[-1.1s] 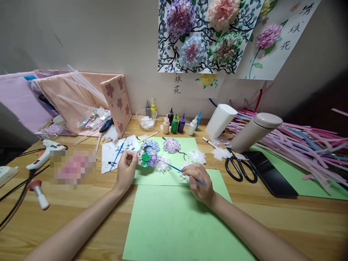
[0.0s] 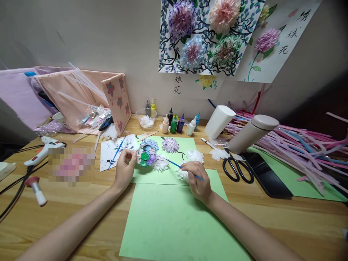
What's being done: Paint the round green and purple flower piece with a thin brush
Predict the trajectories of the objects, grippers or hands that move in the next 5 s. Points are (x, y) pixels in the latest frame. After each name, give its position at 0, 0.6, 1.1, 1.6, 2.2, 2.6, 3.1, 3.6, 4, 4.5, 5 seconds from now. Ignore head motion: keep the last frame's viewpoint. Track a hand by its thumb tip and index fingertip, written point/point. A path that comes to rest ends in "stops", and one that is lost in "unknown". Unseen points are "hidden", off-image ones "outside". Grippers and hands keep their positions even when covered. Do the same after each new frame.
thin blue paintbrush: (183, 168) (183, 166) (170, 170) (171, 170) (171, 171) (170, 172) (170, 173) (184, 167) (182, 169) (184, 169) (175, 177)
right hand: (189, 172)/(182, 171) (192, 171)/(184, 171) (178, 178)/(169, 177) (178, 176)/(169, 175) (177, 176)/(169, 175) (177, 177)/(169, 176) (177, 179)/(168, 176) (191, 169)/(184, 172) (189, 171)/(182, 174) (189, 172)/(181, 174) (180, 183)/(172, 181)

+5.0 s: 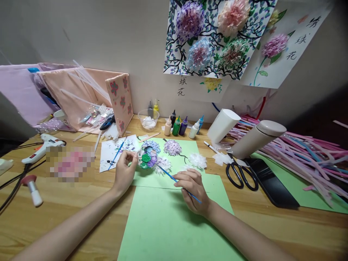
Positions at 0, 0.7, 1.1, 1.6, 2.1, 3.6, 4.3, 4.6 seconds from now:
thin blue paintbrush: (178, 182) (177, 174) (176, 174) (177, 174) (187, 167) (184, 165) (183, 167) (187, 170)
right hand: (183, 188)/(175, 187) (183, 180)/(174, 177) (181, 180)/(173, 176) (182, 181)/(175, 177) (192, 170)/(184, 169) (190, 168)/(181, 163) (189, 170)/(181, 166) (192, 174)/(184, 170)

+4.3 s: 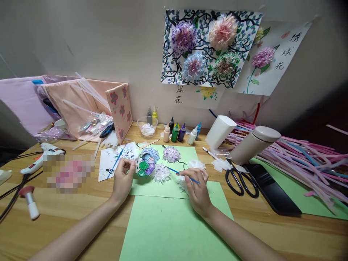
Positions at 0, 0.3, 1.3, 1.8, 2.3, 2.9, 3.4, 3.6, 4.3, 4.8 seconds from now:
thin blue paintbrush: (182, 175) (186, 177) (174, 181) (175, 182) (190, 175) (188, 173) (184, 175) (184, 174) (178, 183) (174, 181)
right hand: (189, 177)/(180, 174) (191, 182)/(183, 178) (181, 187)/(172, 183) (182, 187)/(172, 183) (198, 177)/(188, 176) (195, 176)/(186, 175) (191, 177)/(182, 174) (192, 177)/(182, 173) (184, 187)/(174, 184) (182, 187)/(173, 183)

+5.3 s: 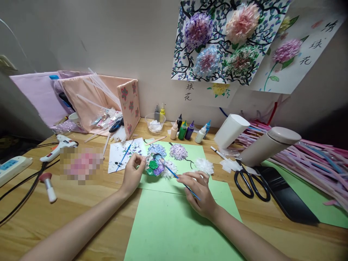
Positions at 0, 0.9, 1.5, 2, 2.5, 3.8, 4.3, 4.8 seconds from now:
thin blue paintbrush: (181, 181) (181, 181) (184, 181) (183, 179) (183, 180) (183, 179) (184, 179) (198, 176)
right hand: (187, 185)/(178, 181) (187, 185)/(178, 182) (190, 187)/(181, 183) (190, 185)/(181, 181) (190, 185)/(180, 181) (189, 184)/(180, 180) (191, 184)/(181, 180) (205, 180)/(195, 178)

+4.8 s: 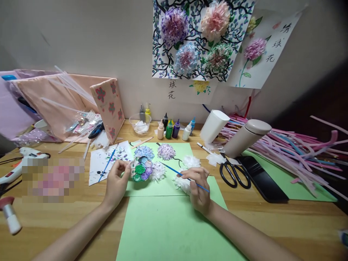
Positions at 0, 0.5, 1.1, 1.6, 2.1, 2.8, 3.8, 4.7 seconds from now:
thin blue paintbrush: (185, 177) (182, 175) (184, 176) (186, 173) (173, 182) (170, 182) (181, 177) (175, 176)
right hand: (192, 180)/(183, 179) (189, 176)/(179, 178) (191, 177)/(181, 178) (193, 175)/(182, 176) (180, 188)/(171, 186) (176, 186)/(167, 184) (189, 179)/(181, 180) (181, 182)/(171, 178)

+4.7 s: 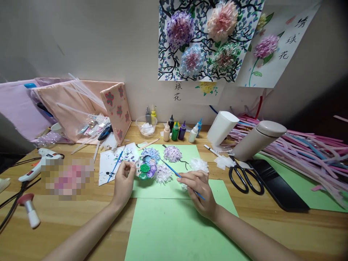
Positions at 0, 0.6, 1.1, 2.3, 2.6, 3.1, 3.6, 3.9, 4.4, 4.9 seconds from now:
left hand: (135, 163)/(134, 169) (136, 164)/(134, 168) (135, 164)/(134, 169) (138, 167)/(137, 172) (139, 167)/(137, 172) (139, 167)/(137, 172) (139, 167)/(136, 172) (139, 168)/(137, 172) stops

